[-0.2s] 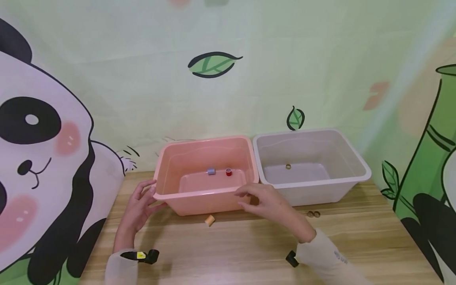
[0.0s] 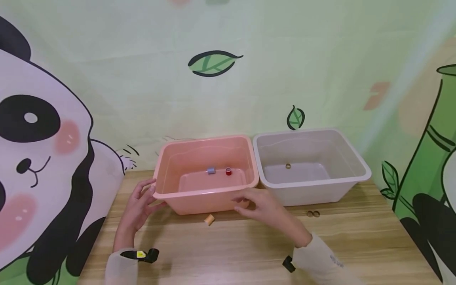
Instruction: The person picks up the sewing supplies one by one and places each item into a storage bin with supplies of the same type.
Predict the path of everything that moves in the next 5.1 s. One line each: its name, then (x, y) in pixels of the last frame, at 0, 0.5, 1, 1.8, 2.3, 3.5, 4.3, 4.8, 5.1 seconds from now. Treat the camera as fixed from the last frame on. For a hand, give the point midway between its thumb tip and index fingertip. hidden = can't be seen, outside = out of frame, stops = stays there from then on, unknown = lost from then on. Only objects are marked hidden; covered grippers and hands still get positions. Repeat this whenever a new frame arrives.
right hand: (231, 199) (232, 204) (224, 209) (222, 211) (215, 213) (212, 216) stops

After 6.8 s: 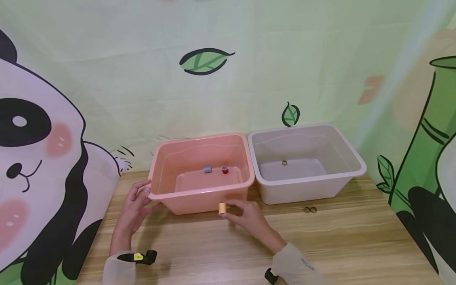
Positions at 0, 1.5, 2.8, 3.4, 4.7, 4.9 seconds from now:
orange thread spool: (222, 208) (226, 200) (229, 193) (229, 191) (230, 187) (229, 186)
right hand: (221, 204) (225, 197) (226, 191) (227, 188) (227, 184) (227, 184)

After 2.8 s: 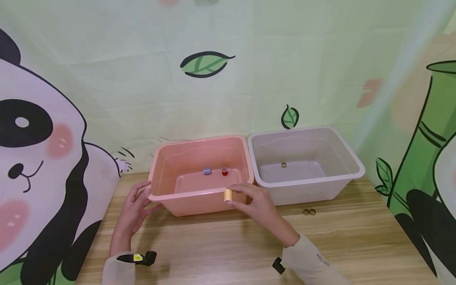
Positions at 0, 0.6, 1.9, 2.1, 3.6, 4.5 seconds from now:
orange thread spool: (228, 195) (228, 193) (229, 188) (229, 188) (228, 184) (231, 178)
right hand: (226, 192) (226, 190) (227, 185) (227, 185) (225, 182) (227, 176)

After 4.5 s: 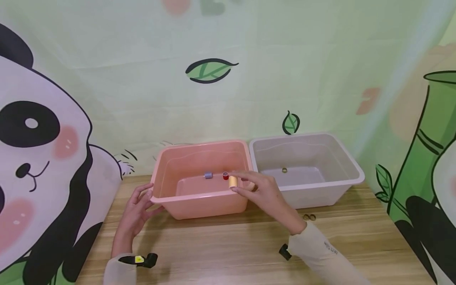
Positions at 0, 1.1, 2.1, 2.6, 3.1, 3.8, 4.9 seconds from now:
orange thread spool: (233, 181) (232, 171) (233, 167) (232, 164) (232, 164) (231, 160) (230, 152)
right hand: (229, 179) (230, 170) (231, 166) (230, 164) (229, 164) (228, 160) (226, 152)

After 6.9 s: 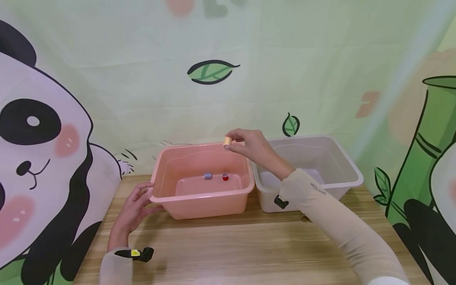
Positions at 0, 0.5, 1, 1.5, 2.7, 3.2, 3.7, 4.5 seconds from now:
right hand: (223, 143) (223, 143) (220, 141) (221, 143) (222, 142) (219, 143) (214, 145) (211, 144)

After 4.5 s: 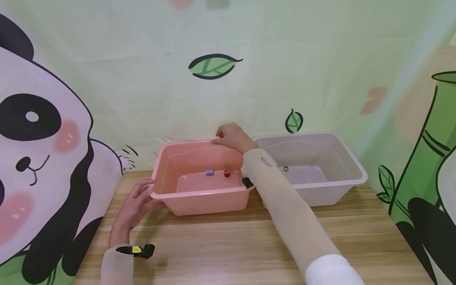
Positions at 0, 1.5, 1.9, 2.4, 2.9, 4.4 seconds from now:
right hand: (212, 141) (227, 136) (228, 137) (231, 140) (240, 141) (241, 153)

